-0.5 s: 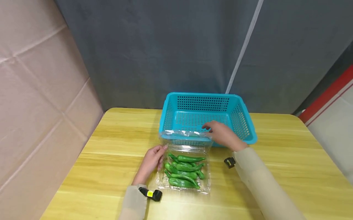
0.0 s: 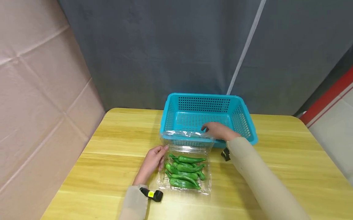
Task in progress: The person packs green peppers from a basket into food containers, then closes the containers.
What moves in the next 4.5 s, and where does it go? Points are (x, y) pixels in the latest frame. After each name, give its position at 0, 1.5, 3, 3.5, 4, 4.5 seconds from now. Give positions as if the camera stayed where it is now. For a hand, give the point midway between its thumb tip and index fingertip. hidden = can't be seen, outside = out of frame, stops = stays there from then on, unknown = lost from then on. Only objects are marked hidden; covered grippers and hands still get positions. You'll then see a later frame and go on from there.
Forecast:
curved green pepper: hidden hidden (210, 116) (217, 116) (228, 127) (220, 139)

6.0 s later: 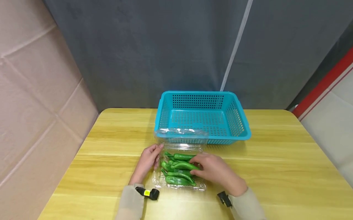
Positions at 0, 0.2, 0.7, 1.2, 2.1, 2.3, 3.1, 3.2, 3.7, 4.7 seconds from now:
right hand: (190, 170) (189, 171) (188, 171) (198, 155) (210, 140) (210, 144) (204, 167) (204, 167) (209, 167) (205, 176)

